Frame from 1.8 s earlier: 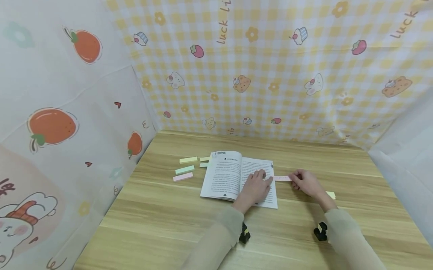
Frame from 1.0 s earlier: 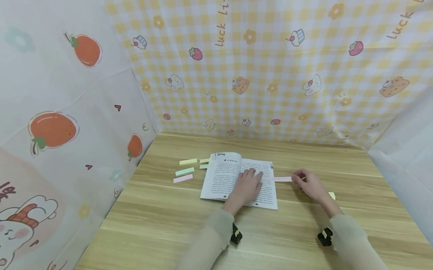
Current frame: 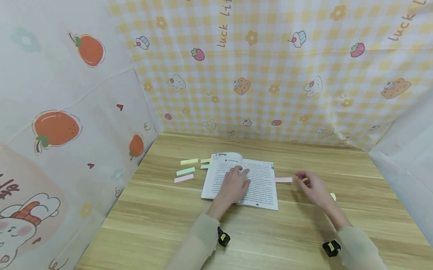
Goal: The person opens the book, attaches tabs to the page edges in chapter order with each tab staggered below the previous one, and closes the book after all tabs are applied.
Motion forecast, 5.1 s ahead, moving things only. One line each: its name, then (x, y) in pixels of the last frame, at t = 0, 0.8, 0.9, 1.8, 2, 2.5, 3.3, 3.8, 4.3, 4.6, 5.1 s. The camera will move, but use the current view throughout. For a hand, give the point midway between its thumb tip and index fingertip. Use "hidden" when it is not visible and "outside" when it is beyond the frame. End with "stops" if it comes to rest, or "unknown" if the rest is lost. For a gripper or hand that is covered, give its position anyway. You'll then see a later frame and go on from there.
pink sticky tab: (283, 179) (283, 179) (283, 179) (283, 179) (283, 179) (283, 179) (281, 181) (280, 178) (279, 172) (275, 170) (269, 169)
left hand: (247, 175) (235, 177) (234, 177) (225, 183) (224, 184) (224, 185) (224, 185) (223, 184) (226, 184) (233, 187) (241, 190)
right hand: (295, 177) (280, 190) (278, 192) (269, 200) (269, 201) (266, 201) (267, 196) (264, 193) (259, 190) (256, 189) (250, 186)

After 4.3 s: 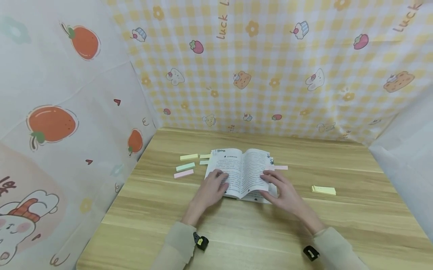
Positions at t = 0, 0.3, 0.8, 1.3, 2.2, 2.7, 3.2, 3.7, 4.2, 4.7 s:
pink sticky tab: (279, 167) (276, 166) (269, 164) (267, 160) (231, 143) (222, 145) (217, 147) (213, 148) (206, 153) (204, 163)
left hand: (226, 180) (233, 183) (241, 185) (240, 184) (229, 179) (225, 178) (222, 180) (220, 179) (215, 179) (209, 183)
right hand: (260, 186) (256, 185) (250, 182) (246, 182) (258, 180) (261, 182) (249, 185) (239, 183) stops

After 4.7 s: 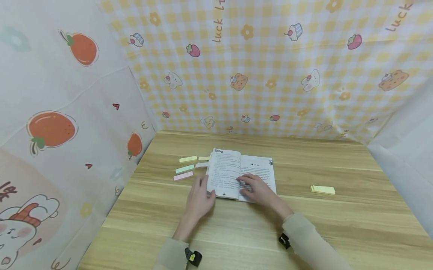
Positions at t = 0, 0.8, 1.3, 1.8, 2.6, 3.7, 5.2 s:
right hand: (236, 186) (236, 187) (236, 187) (235, 187) (237, 186) (243, 171) (235, 164)

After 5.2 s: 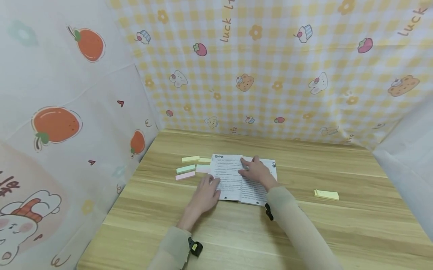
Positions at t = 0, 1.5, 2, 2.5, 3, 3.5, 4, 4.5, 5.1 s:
right hand: (238, 166) (236, 176) (236, 182) (236, 181) (243, 180) (254, 178) (268, 174) (282, 174) (304, 177)

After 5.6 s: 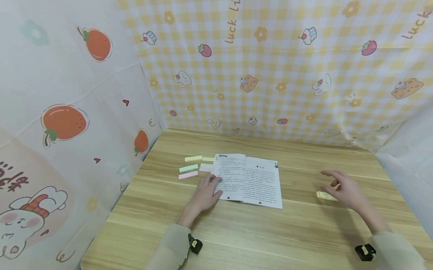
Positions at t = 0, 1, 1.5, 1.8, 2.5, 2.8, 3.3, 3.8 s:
yellow sticky tab pad: (325, 196) (325, 196) (329, 196) (330, 196) (328, 194) (328, 194) (327, 192) (325, 186)
right hand: (320, 182) (334, 196) (334, 200) (334, 200) (334, 201) (334, 200) (334, 198) (332, 192)

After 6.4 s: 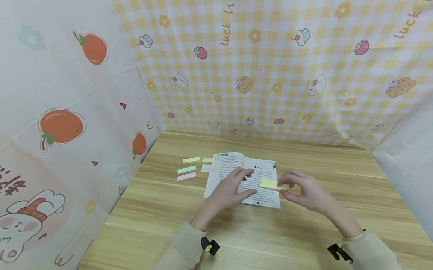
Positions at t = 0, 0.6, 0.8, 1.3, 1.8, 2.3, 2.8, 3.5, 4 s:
yellow sticky tab pad: (269, 184) (265, 186) (265, 187) (264, 187) (263, 187) (258, 185) (247, 180) (224, 177) (206, 177)
yellow sticky tab: hidden hidden hidden hidden (269, 186) (272, 183) (275, 181) stops
left hand: (254, 182) (257, 189) (257, 190) (257, 190) (255, 189) (250, 187) (239, 182) (215, 179) (197, 179)

